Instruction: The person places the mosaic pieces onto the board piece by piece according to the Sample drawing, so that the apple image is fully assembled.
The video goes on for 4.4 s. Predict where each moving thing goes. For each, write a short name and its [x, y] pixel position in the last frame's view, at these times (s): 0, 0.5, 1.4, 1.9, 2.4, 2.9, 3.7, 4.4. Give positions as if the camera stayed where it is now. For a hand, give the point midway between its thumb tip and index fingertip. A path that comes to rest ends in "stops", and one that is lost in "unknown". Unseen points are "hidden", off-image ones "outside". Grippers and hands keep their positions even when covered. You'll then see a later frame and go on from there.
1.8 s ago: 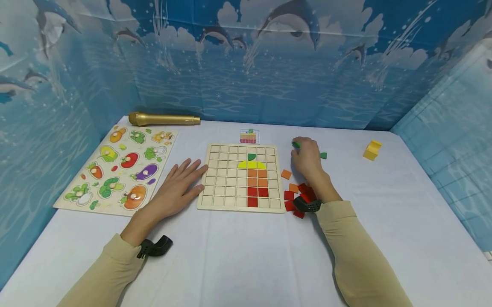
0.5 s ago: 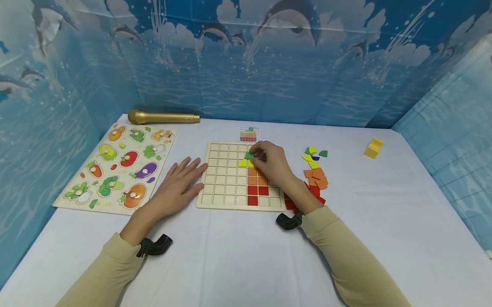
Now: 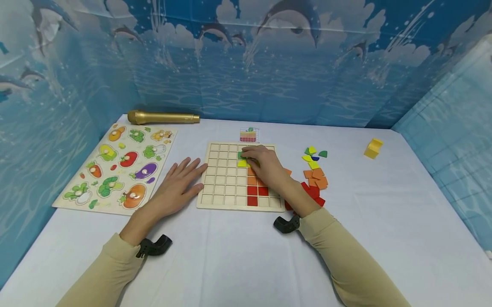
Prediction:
yellow mosaic tile: [312, 150] [312, 150] [312, 149] [307, 145] [270, 149] [245, 157] [233, 165] [233, 164]
right hand: [251, 158] [271, 146] [316, 149] [310, 145] [281, 147] [256, 155] [239, 162] [291, 147]

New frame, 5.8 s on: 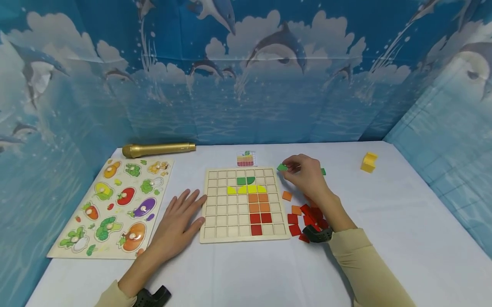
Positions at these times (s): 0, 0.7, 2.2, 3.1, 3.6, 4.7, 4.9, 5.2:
green square tile: [282, 168] [268, 173] [250, 173] stops
green quarter-circle tile: [323, 171] [323, 171] [320, 171] [303, 168] [259, 168] [241, 172] stops
right hand: [290, 169] [276, 174] [326, 170] [312, 165] [268, 164] [250, 166] [249, 170] [250, 171]

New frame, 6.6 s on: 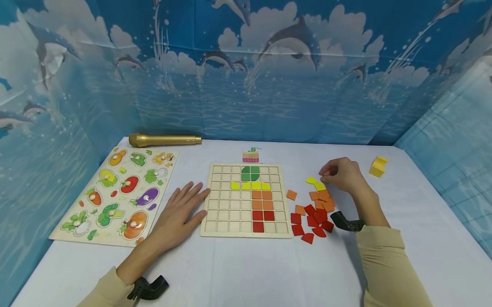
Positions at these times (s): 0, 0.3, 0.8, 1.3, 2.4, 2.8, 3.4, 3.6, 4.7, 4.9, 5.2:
blue half-circle tile: [322, 178] [321, 178] [295, 174] [267, 170] [235, 179] stops
yellow mosaic tile: [319, 186] [319, 186] [319, 186] [319, 186] [319, 186] [319, 186] [319, 186] [319, 186] [317, 183] [310, 179] [296, 175]
right hand: [327, 178] [327, 178] [321, 169] [275, 170] [243, 177] [244, 177] [252, 168] [266, 168] [324, 185] [320, 183] [302, 177]

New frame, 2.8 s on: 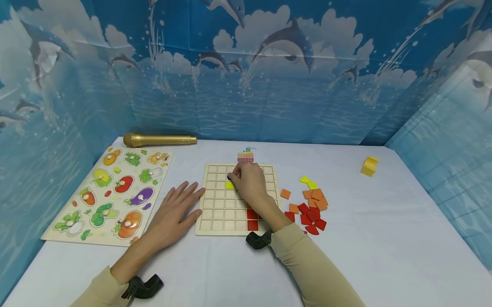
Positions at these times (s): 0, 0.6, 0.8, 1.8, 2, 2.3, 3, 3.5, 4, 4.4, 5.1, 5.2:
yellow mosaic tile: [312, 185] [312, 185] [312, 185] [311, 182] [303, 178] [290, 174] [222, 182] stops
right hand: [238, 176] [247, 167] [260, 167] [317, 184] [313, 182] [295, 176] [228, 184] [227, 185] [254, 176] [293, 170] [306, 179] [305, 180]

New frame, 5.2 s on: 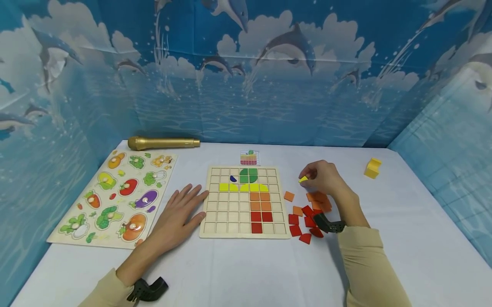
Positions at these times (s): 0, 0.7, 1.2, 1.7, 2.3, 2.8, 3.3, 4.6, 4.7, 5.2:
yellow quarter-circle tile: [303, 179] [283, 170] [235, 177] [213, 188] stops
orange square tile: [321, 196] [321, 196] [321, 196] [321, 196] [321, 196] [322, 196] [324, 195] [251, 190] [249, 194] [245, 196]
right hand: [308, 182] [289, 168] [243, 172] [221, 183] [240, 180] [309, 184] [327, 193] [254, 192] [252, 194] [251, 197]

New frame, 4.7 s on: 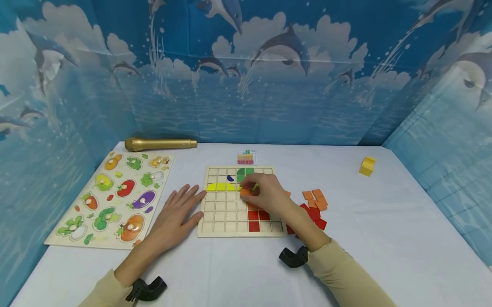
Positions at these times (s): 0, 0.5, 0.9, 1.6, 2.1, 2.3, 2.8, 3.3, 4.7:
orange square tile: [285, 195] [285, 195] hidden hidden [285, 194] [284, 192] [263, 194] [242, 204] [241, 204]
right hand: [249, 193] [247, 197] [252, 195] [269, 189] [291, 194] [290, 194] [268, 195] [249, 206] [324, 192]

